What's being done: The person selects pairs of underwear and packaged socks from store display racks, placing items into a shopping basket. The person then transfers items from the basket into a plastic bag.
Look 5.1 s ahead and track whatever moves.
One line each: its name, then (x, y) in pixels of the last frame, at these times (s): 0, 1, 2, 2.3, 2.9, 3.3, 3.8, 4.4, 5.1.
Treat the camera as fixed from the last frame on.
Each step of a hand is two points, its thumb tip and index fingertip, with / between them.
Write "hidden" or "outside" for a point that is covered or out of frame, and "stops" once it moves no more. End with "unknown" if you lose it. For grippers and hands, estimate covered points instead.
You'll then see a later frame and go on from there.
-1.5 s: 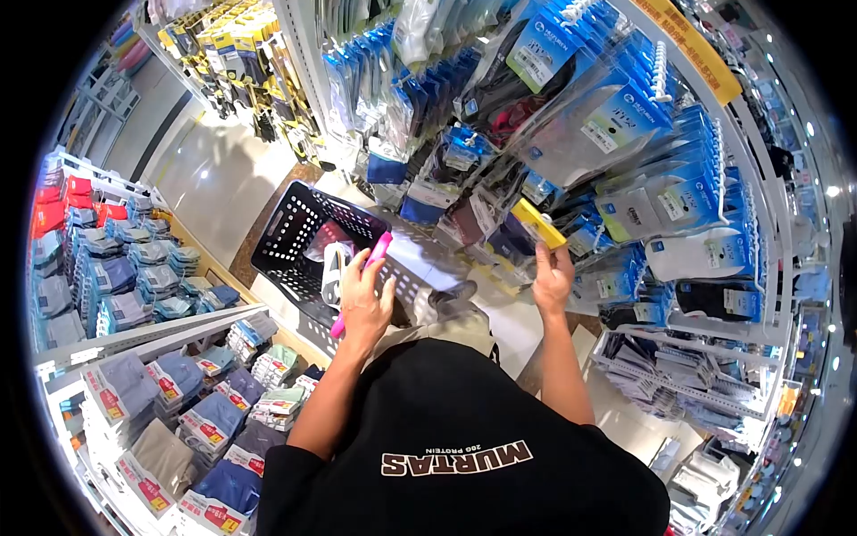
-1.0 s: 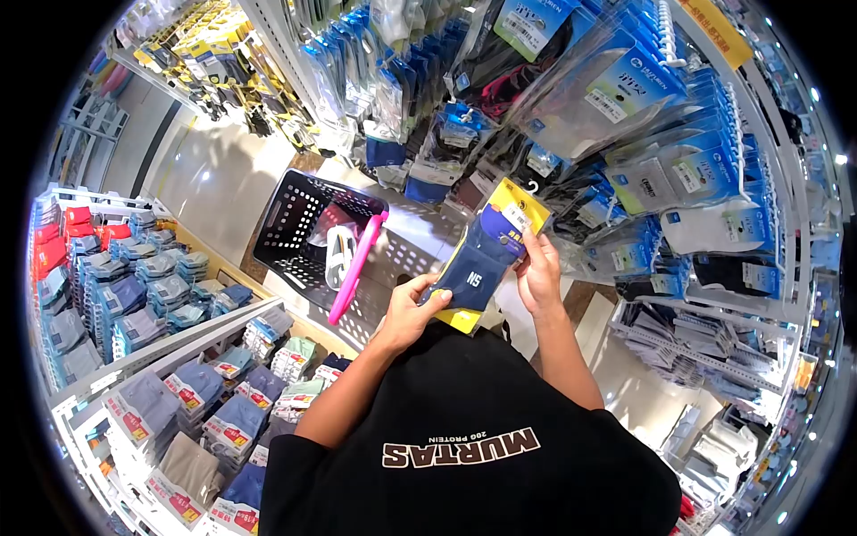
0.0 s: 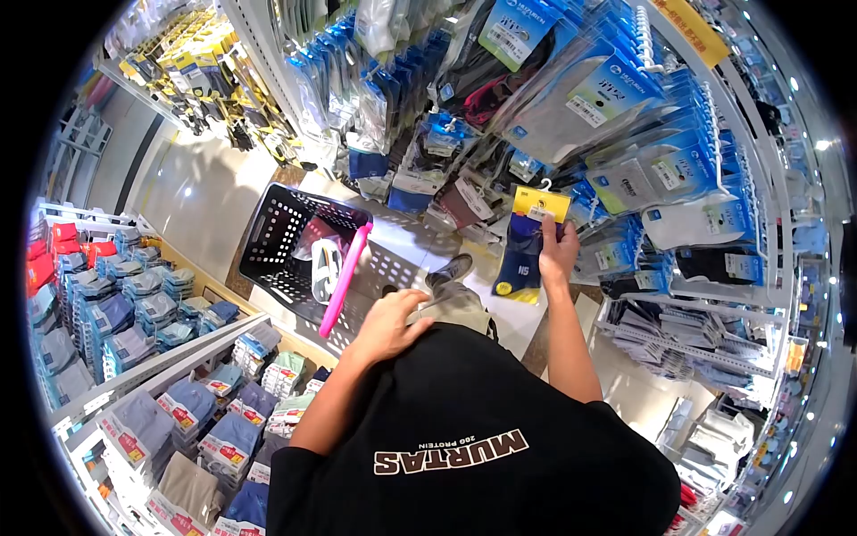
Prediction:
navy socks in yellow packaging: (528, 244) (496, 183) stops
gray socks in blue packaging: (576, 110) (576, 110) (562, 186) (506, 216) (535, 239) (626, 157) (607, 134) (600, 132) (600, 122)
left hand: (429, 319)/(425, 298) (370, 265)/(359, 254) (464, 292)/(455, 247) (471, 288)/(470, 264) (514, 365)/(520, 318) (367, 243)/(357, 233) (373, 256)/(359, 246) stops
right hand: (545, 216)/(544, 225) (573, 159)/(599, 152) (584, 217)/(576, 208) (541, 225)/(524, 218) (533, 232)/(506, 236) (646, 169)/(634, 185) (613, 145)/(617, 172) (607, 145)/(612, 171) (601, 137)/(605, 161)

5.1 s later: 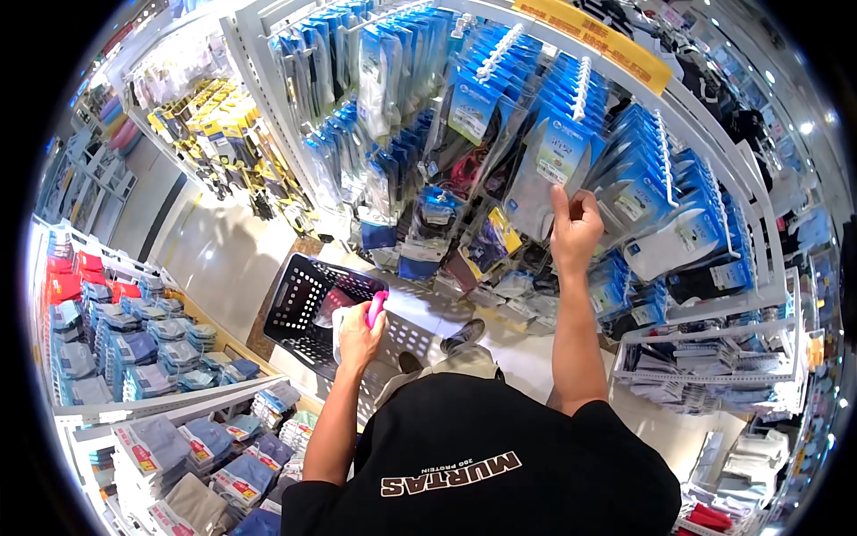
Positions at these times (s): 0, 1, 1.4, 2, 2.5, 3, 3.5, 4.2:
black shopping basket with pink handle: (324, 311) (287, 326) (287, 331) (305, 329) (305, 329) (316, 389) (319, 346) (319, 346)
gray socks in blue packaging: (549, 174) (524, 168) (524, 168) (524, 168) (524, 168) hidden hidden hidden
black ankle socks in blue packaging: (461, 126) (461, 126) (461, 126) (461, 126) (451, 266) (279, 441) outside outside
left hand: (384, 313)/(371, 304) (380, 317)/(367, 306) (385, 298)/(363, 283) (444, 190)/(403, 166) (412, 245)/(388, 216) (322, 422)/(308, 406) outside/(338, 520) (345, 519)/(334, 502)
right hand: (556, 187)/(566, 207) (452, 296)/(456, 281) (470, 205)/(480, 192) (465, 187)/(465, 190) (437, 247)/(425, 221) (393, 354)/(395, 353) (397, 394)/(398, 388) (389, 402)/(390, 397)

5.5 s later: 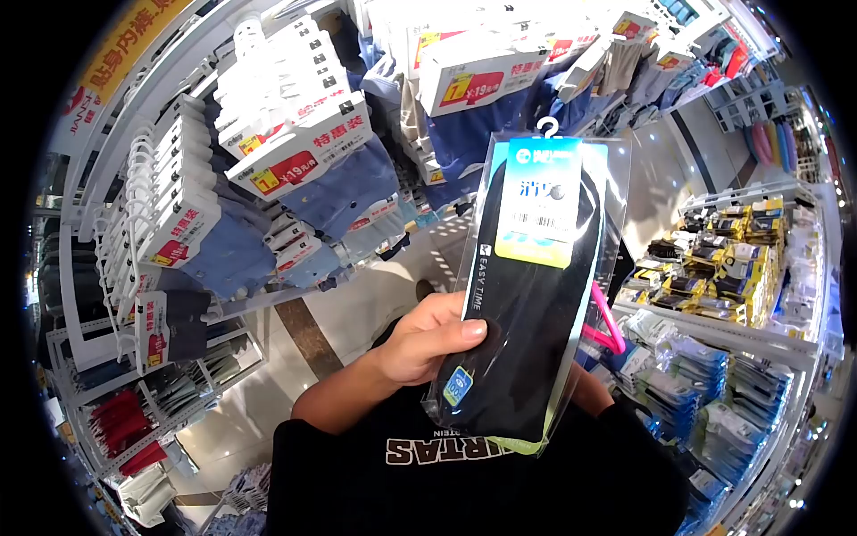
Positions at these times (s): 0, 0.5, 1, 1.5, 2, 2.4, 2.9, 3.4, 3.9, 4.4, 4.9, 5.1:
black ankle socks in blue packaging: (528, 292) (496, 287) (480, 295) (516, 298) (514, 285) (529, 282) (595, 276) (649, 269) (669, 275) (699, 286) (700, 403) (687, 436)
left hand: (470, 324)/(517, 312) (455, 334)/(485, 301) (458, 323)/(486, 302) (466, 330)/(497, 291) (476, 317)/(497, 280) (495, 310)/(512, 280) (564, 291)/(580, 264) (623, 280)/(631, 265) (647, 284)/(652, 272) (686, 286)/(690, 283) (674, 384)/(696, 392) (668, 420)/(691, 425)
right hand: (521, 319)/(515, 324) (528, 306)/(511, 312) (535, 299)/(507, 303) (528, 307)/(510, 311) (530, 321)/(519, 324) (513, 317)/(509, 319) (517, 321)/(514, 320) (536, 313)/(531, 314) (545, 323)/(540, 325) (578, 331)/(576, 331) (695, 403)/(689, 394) (676, 439)/(673, 424)

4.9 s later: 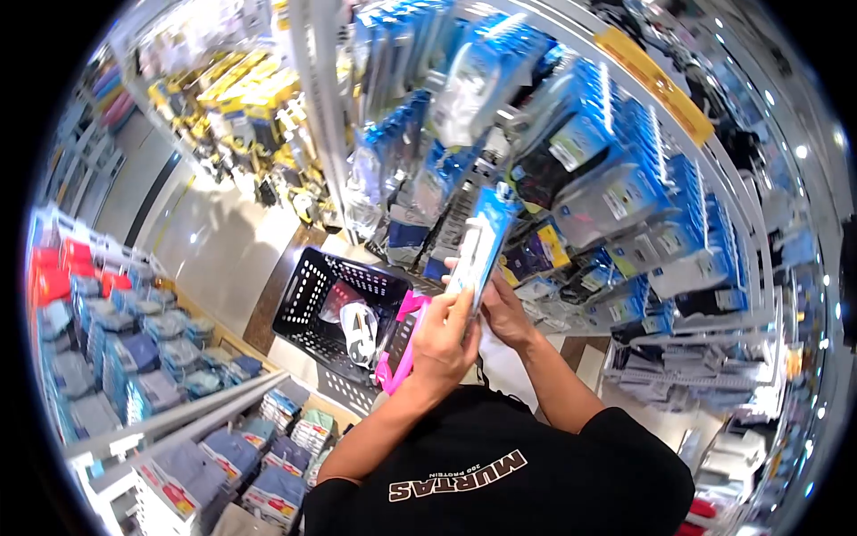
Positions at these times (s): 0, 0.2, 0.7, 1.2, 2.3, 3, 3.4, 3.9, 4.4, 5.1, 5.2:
black shopping basket with pink handle: (344, 319) (344, 319) (346, 311) (328, 291) (259, 252) (235, 247) (232, 243) stops
black ankle socks in blue packaging: (479, 257) (532, 266) (572, 181) (554, 171) stops
black no-show socks in blue packaging: hidden hidden hidden hidden (368, 73) (363, 80) (289, 157) (282, 182) (338, 148) (380, 71) (380, 72)
left hand: (471, 321)/(470, 286) (528, 339)/(523, 287) (441, 325)/(431, 295) (390, 321)/(381, 304) (280, 259)/(271, 254) (266, 255)/(259, 249) (243, 223)/(253, 217) (267, 221)/(259, 188) (280, 229)/(282, 209) (266, 250)/(261, 243) (269, 248)/(264, 243)
right hand: (487, 285)/(463, 253) (538, 275)/(507, 252) (580, 196)/(594, 190) (550, 237)/(572, 223) (371, 171)/(384, 145) (351, 102)/(355, 116) (289, 183)/(294, 191) (293, 164)/(282, 178) (347, 119)/(335, 130) (382, 61)/(390, 68) (379, 61)/(388, 67)

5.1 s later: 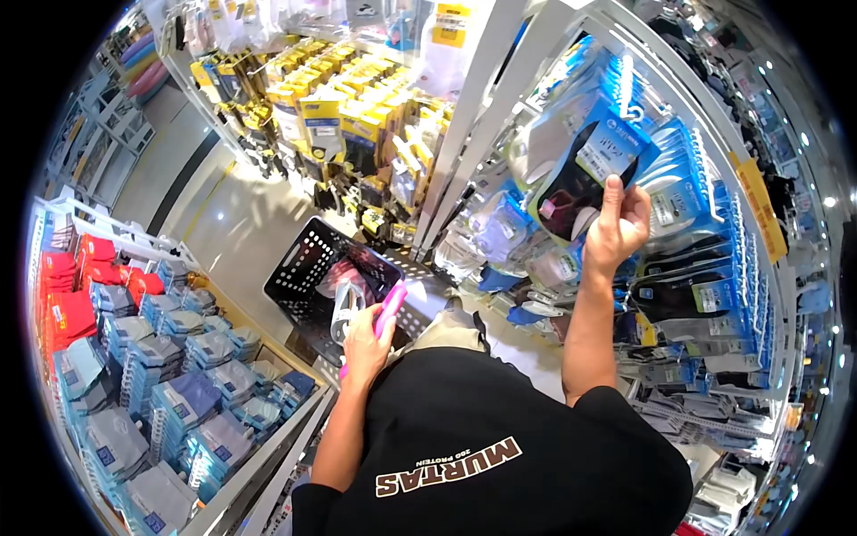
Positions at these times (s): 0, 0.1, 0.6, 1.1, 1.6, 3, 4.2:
black shopping basket with pink handle: (333, 287) (333, 286) (324, 286) (306, 287) (282, 283) (217, 234) (168, 228)
black no-show socks in blue packaging: (589, 172) (589, 173) (564, 157) (564, 157) (564, 157) hidden hidden
left hand: (392, 320)/(380, 308) (395, 318)/(383, 308) (391, 316)/(379, 305) (370, 300)/(357, 289) (339, 276)/(328, 270) (231, 256)/(224, 259) (173, 235)/(171, 238)
right hand: (612, 178)/(616, 187) (610, 176)/(614, 185) (590, 199)/(612, 202) (413, 319)/(410, 297) (381, 346)/(374, 320) (249, 217)/(242, 216) (187, 202)/(185, 201)

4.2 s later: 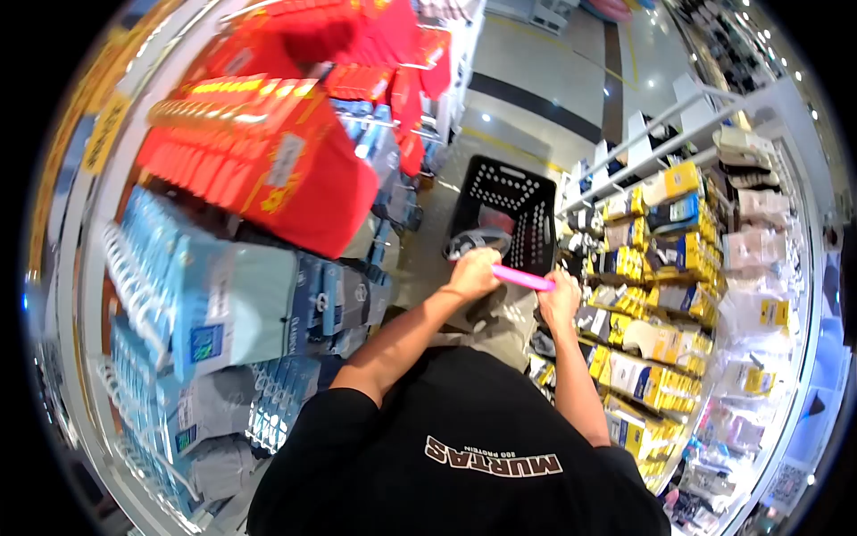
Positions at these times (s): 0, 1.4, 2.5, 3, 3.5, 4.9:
black shopping basket with pink handle: (501, 218) (551, 137) (542, 68) (541, 46) (546, 34) (543, 34)
translucent plastic bag with socks: (477, 244) (477, 244) (477, 244) (477, 244) (508, 121) (544, 1)
left hand: (500, 272)/(495, 268) (528, 166)/(523, 160) (536, 89)/(533, 84) (535, 63)/(530, 61) (536, 54)/(532, 50) (548, 48)/(533, 33)
right hand: (545, 286)/(547, 283) (569, 187)/(573, 180) (576, 103)/(578, 99) (567, 76)/(569, 76) (538, 94)/(542, 99) outside

